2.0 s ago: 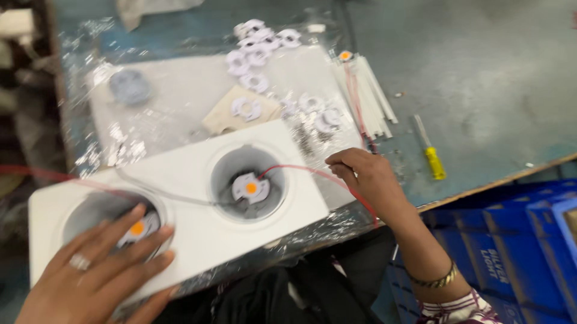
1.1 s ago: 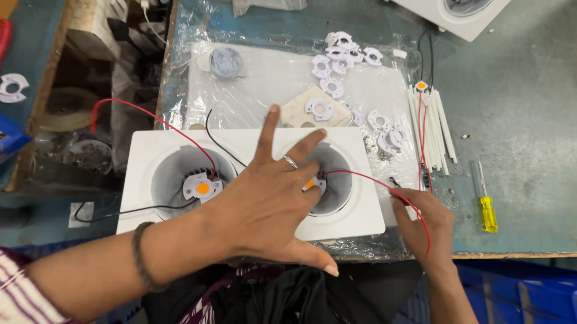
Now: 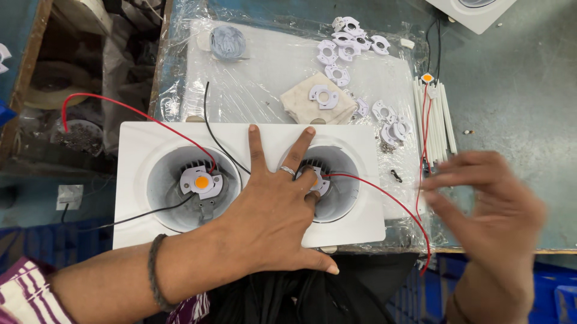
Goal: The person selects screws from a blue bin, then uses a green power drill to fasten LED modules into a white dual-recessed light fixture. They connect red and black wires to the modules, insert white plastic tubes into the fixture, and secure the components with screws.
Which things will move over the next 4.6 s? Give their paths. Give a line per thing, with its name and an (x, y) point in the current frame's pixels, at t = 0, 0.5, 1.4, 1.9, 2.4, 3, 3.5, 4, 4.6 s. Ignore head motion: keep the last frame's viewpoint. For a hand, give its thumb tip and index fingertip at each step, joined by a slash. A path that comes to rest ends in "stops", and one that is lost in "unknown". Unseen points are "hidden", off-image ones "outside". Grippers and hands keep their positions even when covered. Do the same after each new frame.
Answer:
white dual-recessed light fixture: (251, 186) (234, 178) (227, 178) (224, 191) (222, 192) (225, 186) (224, 184) stops
green power drill: hidden hidden hidden hidden (379, 14) (467, 166) (449, 168) (454, 168) (453, 164)
left hand: (332, 275)/(300, 197) (319, 277)/(295, 204) (309, 277)/(283, 208) (302, 284)/(272, 217) (303, 282)/(272, 216) (311, 275)/(280, 211) stops
right hand: (421, 194)/(435, 181) (318, 182)/(305, 148) (318, 181)/(303, 164) unknown

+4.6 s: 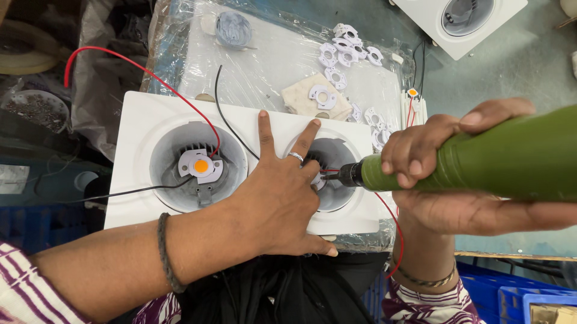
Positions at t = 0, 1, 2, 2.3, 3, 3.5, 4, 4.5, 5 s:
white dual-recessed light fixture: (245, 167) (245, 164) (243, 163) (254, 172) (250, 170) (252, 163) (244, 164) (231, 170) (222, 173)
green power drill: (473, 160) (468, 156) (458, 159) (489, 126) (504, 104) (502, 107) (520, 95) hidden hidden
left hand: (329, 257)/(293, 202) (329, 256)/(292, 200) (329, 253)/(290, 199) (329, 250)/(302, 186) (323, 246)/(301, 180) (321, 242)/(294, 179) (313, 241)/(288, 180) (300, 250)/(278, 189) (242, 259)/(255, 175)
right hand: outside/(466, 138) outside/(463, 132) (573, 232)/(418, 154) outside/(465, 118) (535, 85)/(526, 89) (527, 85)/(520, 78) (543, 96)/(542, 75) (354, 190)/(358, 187) (403, 170)/(403, 166)

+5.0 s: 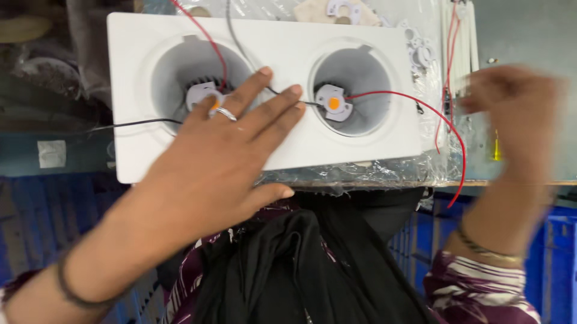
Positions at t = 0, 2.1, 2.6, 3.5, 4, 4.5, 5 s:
white dual-recessed light fixture: (266, 97) (267, 105) (262, 108) (259, 110) (262, 110) (277, 115) (269, 140)
green power drill: hidden outside outside (553, 18) (544, 12) outside outside
left hand: (298, 192)/(304, 97) (277, 151)/(287, 121) (272, 160)/(283, 125) (270, 161)/(281, 126) (275, 172)/(279, 132) (372, 84)/(343, 46) (390, 101)/(347, 73)

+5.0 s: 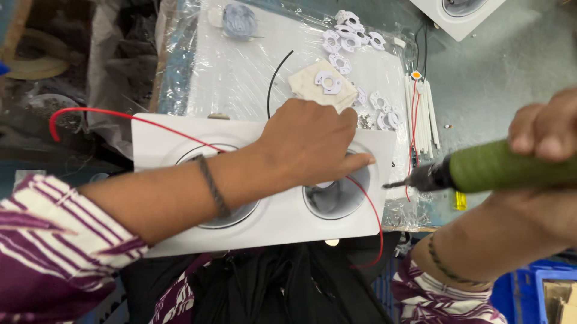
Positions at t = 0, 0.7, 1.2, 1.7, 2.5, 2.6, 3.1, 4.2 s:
white dual-recessed light fixture: (263, 184) (258, 197) (253, 168) (249, 165) (250, 184) (249, 184) (247, 184) (246, 157)
green power drill: (509, 165) (556, 70) hidden hidden (512, 24) (512, 24) hidden hidden
red wire: (374, 209) (374, 209) (365, 178) (358, 156) (334, 159) (336, 159) (336, 162) (321, 132)
black wire: (271, 86) (271, 86) (270, 161) (353, 162) hidden hidden hidden hidden
left hand: (366, 158)/(332, 133) (342, 151)/(333, 114) (334, 116)/(314, 91) (327, 107)/(302, 88) (319, 143)/(320, 116) (314, 152)/(320, 118) (314, 157)/(320, 119) (327, 116)/(319, 80)
right hand: outside/(560, 114) (515, 89)/(512, 75) (316, 157)/(319, 142) (408, 184)/(400, 175) (332, 184)/(315, 171) (328, 185)/(318, 173) (329, 187)/(318, 179) (308, 161)/(301, 154)

